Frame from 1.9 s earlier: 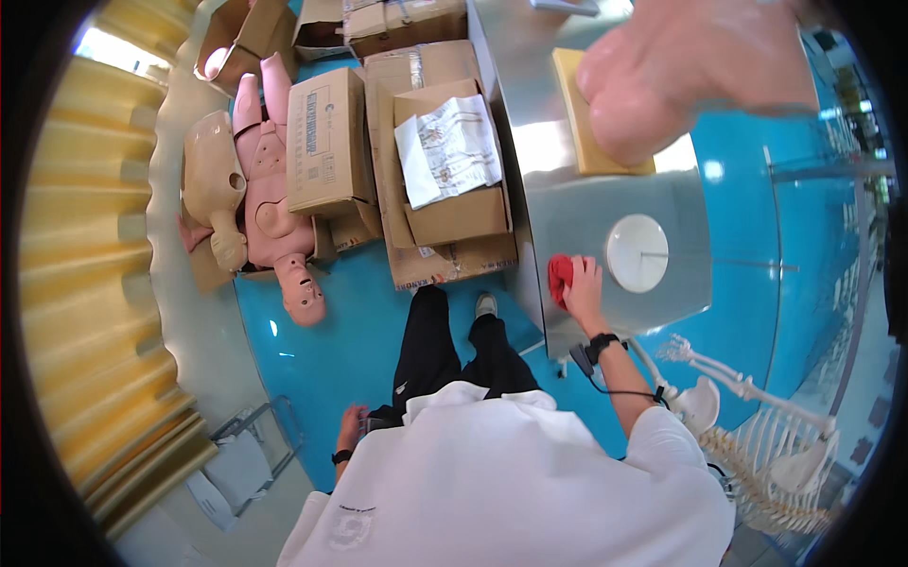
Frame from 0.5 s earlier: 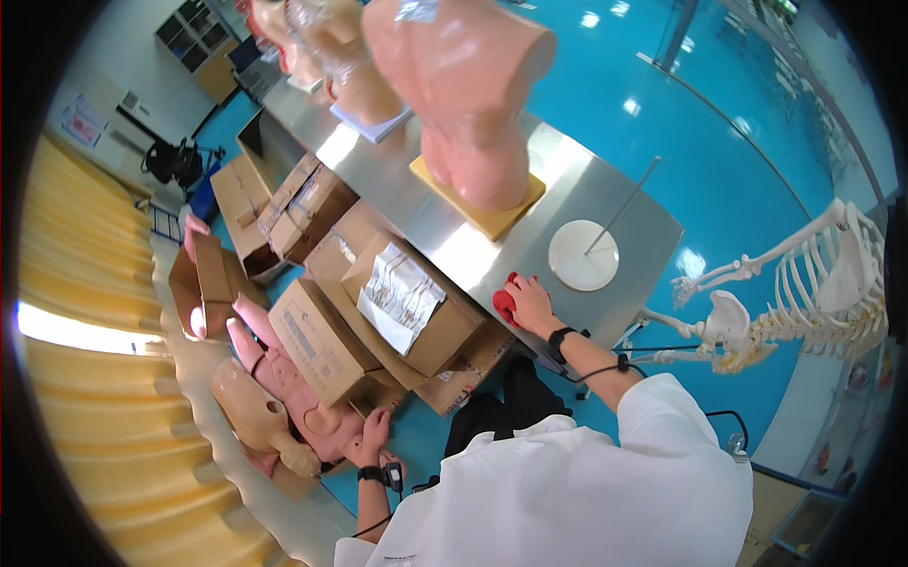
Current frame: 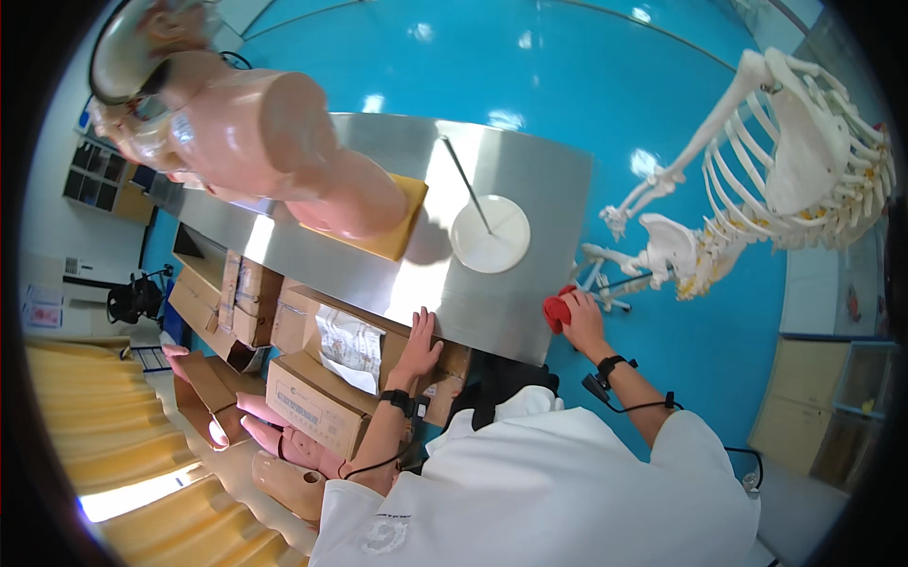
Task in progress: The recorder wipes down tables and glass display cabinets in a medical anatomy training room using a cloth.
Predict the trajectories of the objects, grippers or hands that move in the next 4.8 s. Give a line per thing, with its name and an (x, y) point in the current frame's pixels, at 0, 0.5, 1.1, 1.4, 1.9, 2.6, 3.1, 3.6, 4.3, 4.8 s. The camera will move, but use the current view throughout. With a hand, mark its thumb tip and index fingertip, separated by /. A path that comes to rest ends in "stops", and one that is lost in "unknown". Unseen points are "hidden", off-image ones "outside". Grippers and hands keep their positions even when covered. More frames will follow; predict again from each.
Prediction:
red cleaning cloth: (559, 309) (546, 290) (537, 312) (528, 305) (412, 300) (605, 401) (626, 428) (644, 474) (735, 399) (745, 400)
left hand: (439, 344)/(430, 312) (443, 350)/(433, 316) (443, 346)/(436, 317) (395, 378)/(395, 371) (468, 509)/(475, 504) (402, 455)/(409, 453) (480, 396)/(472, 372) (532, 343)/(494, 319) (612, 309)/(590, 298) (706, 234)/(701, 241)
right hand: (566, 317)/(564, 299) (552, 289)/(549, 273) (545, 315)/(535, 298) (530, 318)/(516, 295) (404, 311)/(393, 297) (601, 398)/(614, 381) (624, 426)/(635, 417) (647, 468)/(654, 468) (738, 394)/(743, 396) (747, 396)/(747, 400)

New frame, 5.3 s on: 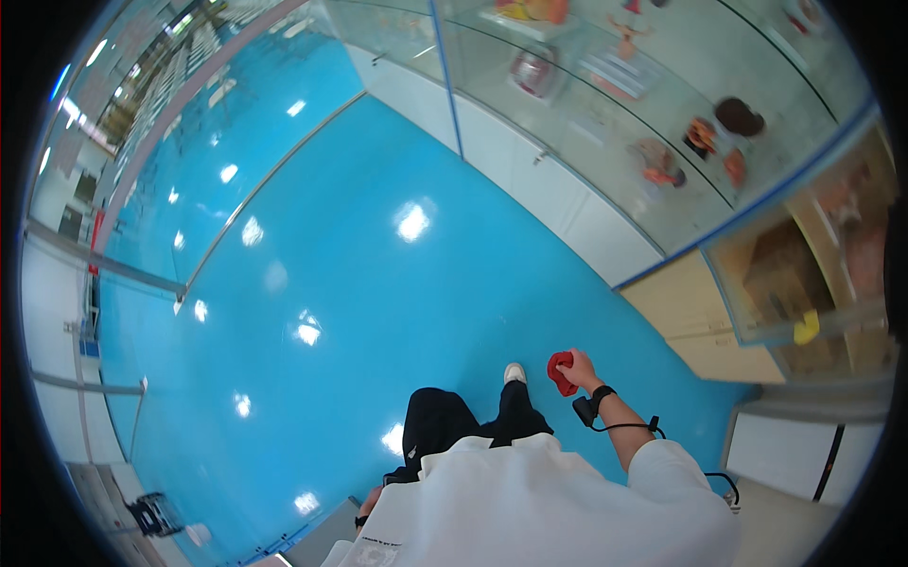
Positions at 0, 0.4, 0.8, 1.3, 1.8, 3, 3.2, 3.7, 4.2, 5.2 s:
red cleaning cloth: (562, 373) (524, 328) (484, 280) (443, 178) outside outside outside outside outside outside
left hand: (382, 488)/(389, 490) (340, 420)/(350, 423) (315, 268)/(321, 271) (301, 278)/(304, 284) (289, 200)/(289, 207) outside stops
right hand: (558, 369)/(568, 357) (514, 322)/(524, 315) (474, 274)/(488, 266) (439, 173)/(449, 169) outside outside outside outside outside outside

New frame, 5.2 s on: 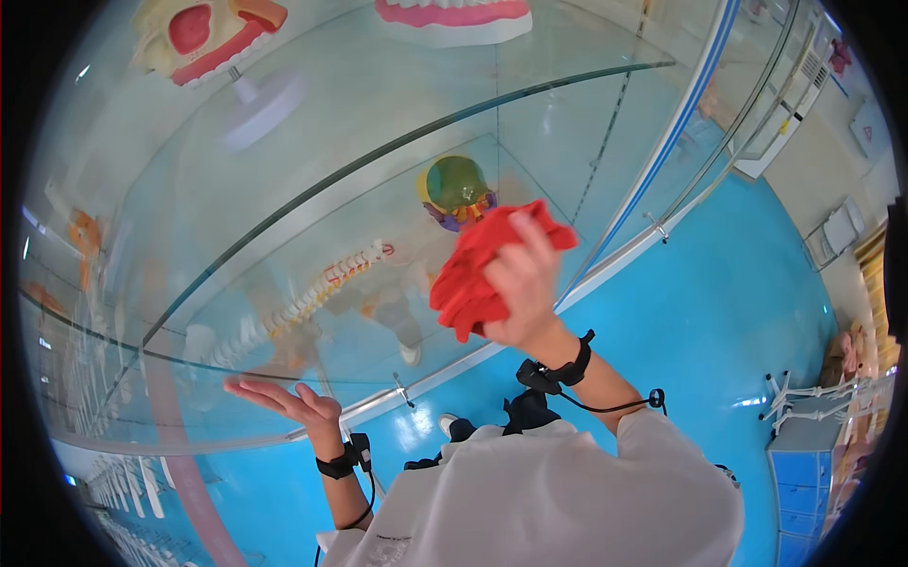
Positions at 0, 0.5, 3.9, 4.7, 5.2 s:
red cleaning cloth: (492, 266) (509, 255) (541, 257) (603, 202) (520, 280)
right hand: (486, 298)/(483, 260) (496, 282)/(500, 244) (559, 234)/(544, 231) (603, 217)/(591, 186) (531, 299)/(508, 277)

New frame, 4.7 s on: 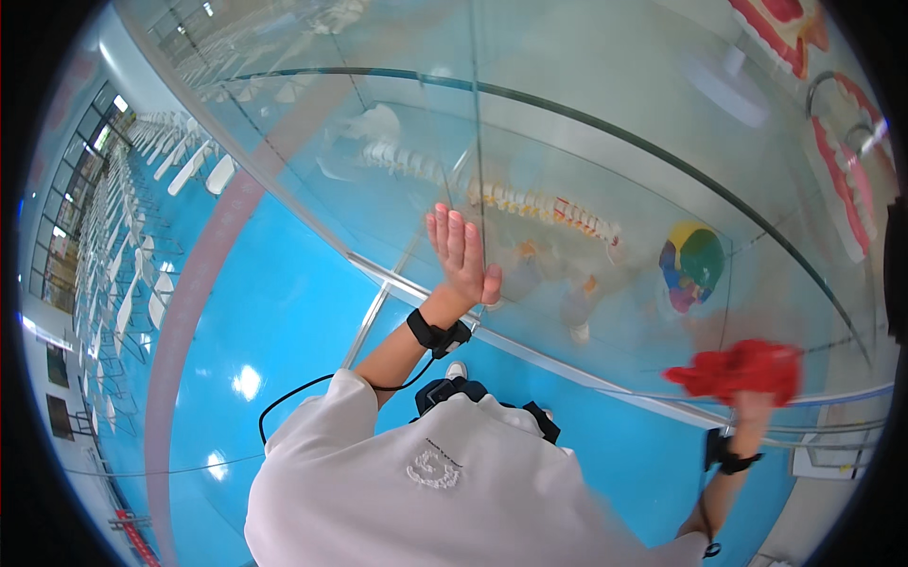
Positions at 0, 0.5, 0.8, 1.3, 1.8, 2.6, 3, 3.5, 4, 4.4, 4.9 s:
red cleaning cloth: (739, 373) (659, 361) (862, 378) (630, 343) (660, 325) (698, 345) (693, 347) (755, 354) (756, 358) (668, 363) (668, 342)
right hand: (728, 381)/(746, 355) (649, 380)/(657, 351) (849, 387)/(863, 364) (626, 348)/(641, 323) (660, 316)/(669, 311) (712, 330)/(731, 318) (692, 326)/(724, 321) (754, 331)/(794, 337) (772, 348)/(792, 342) (663, 350)/(684, 347) (658, 320)/(677, 317)

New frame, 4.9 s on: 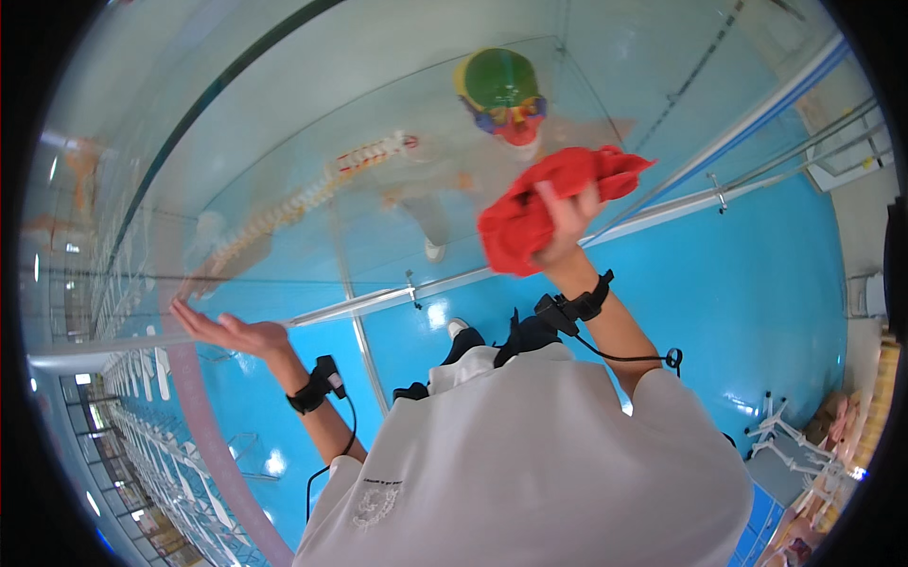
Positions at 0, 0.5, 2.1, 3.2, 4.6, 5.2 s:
red cleaning cloth: (555, 204) (301, 272) (477, 261) (372, 313) (374, 304) (409, 300)
left hand: (216, 314)/(176, 302) (227, 347)/(198, 318) (283, 332)/(255, 325) (305, 335)/(276, 323) (309, 330)/(282, 322) (314, 329)/(287, 321)
right hand: (525, 189)/(539, 171) (302, 272)/(285, 283) (467, 251)/(495, 235) (376, 323)/(363, 313) (372, 296)/(361, 299) (407, 294)/(399, 294)

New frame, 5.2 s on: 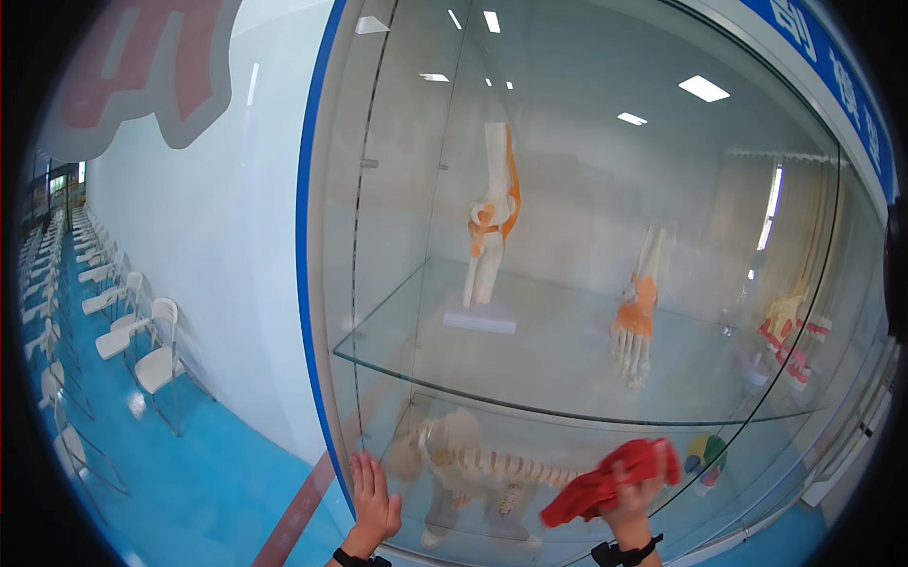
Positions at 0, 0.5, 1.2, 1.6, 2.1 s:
red cleaning cloth: (613, 481) (559, 476) (566, 481) (533, 532) (544, 540)
left hand: (395, 493)/(372, 460) (399, 494)/(372, 458) (395, 496)/(369, 458) (390, 491)/(367, 456) (462, 525)/(439, 481)
right hand: (602, 481)/(618, 464) (544, 484)/(555, 464) (547, 487)/(555, 472) (535, 541)/(516, 536) (537, 549)/(530, 541)

